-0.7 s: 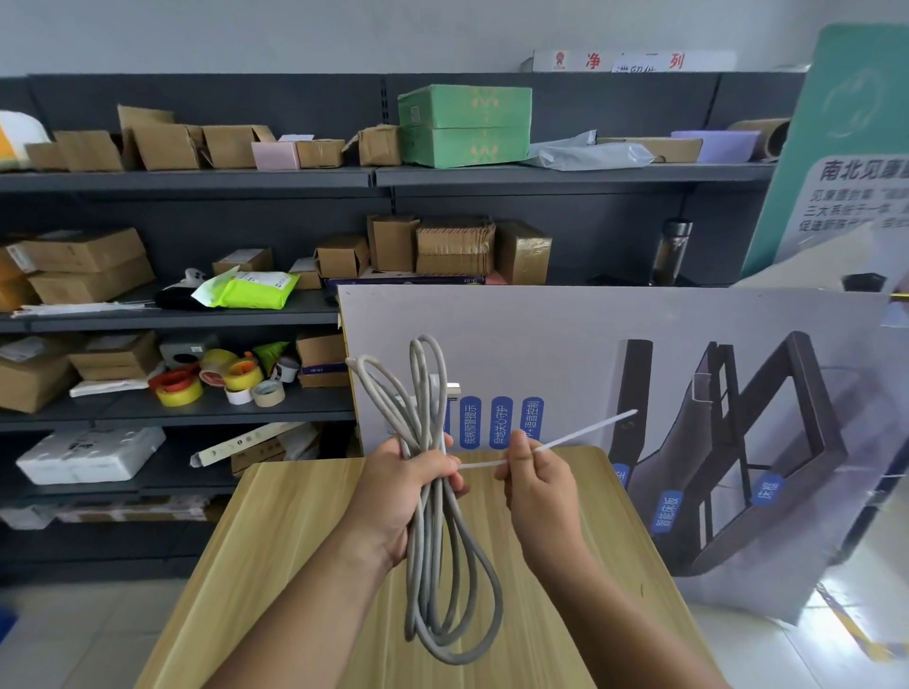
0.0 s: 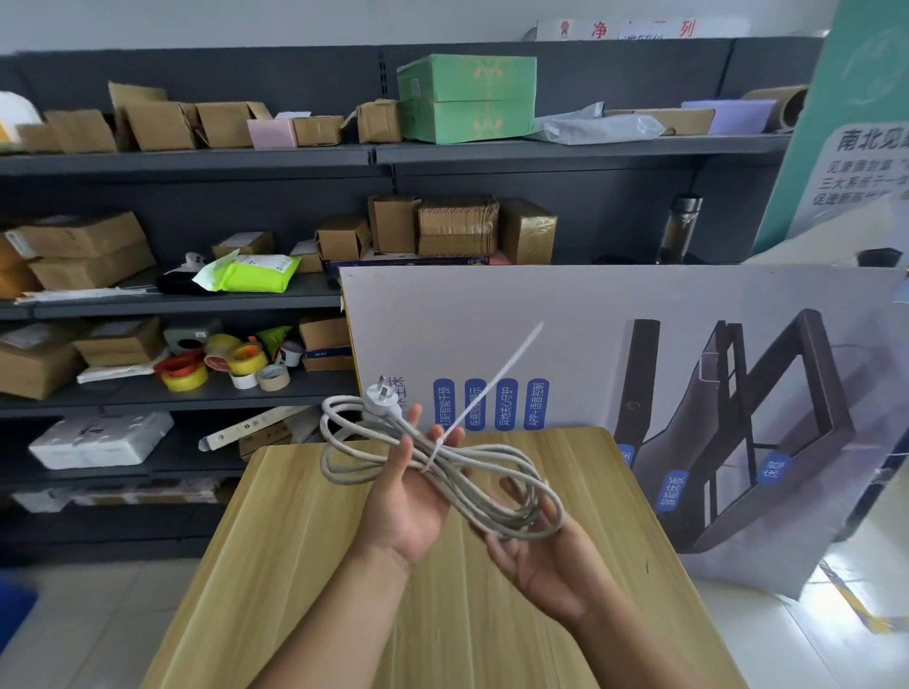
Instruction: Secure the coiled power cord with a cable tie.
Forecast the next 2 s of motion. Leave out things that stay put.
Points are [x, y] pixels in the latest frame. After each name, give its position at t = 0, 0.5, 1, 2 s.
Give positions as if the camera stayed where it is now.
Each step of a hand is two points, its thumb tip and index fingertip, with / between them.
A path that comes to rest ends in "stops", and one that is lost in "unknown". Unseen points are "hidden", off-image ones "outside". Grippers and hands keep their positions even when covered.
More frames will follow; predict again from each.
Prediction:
coiled gray power cord: [438, 463] [448, 488] [452, 554] outside
white cable tie: [480, 396] [461, 452] [451, 551] outside
left hand: [421, 432]/[431, 406] [312, 459]/[396, 460] [370, 535]/[385, 524] outside/[386, 666]
right hand: [523, 480]/[492, 490] [555, 479]/[524, 485] [545, 529]/[520, 530] [528, 669]/[514, 659]

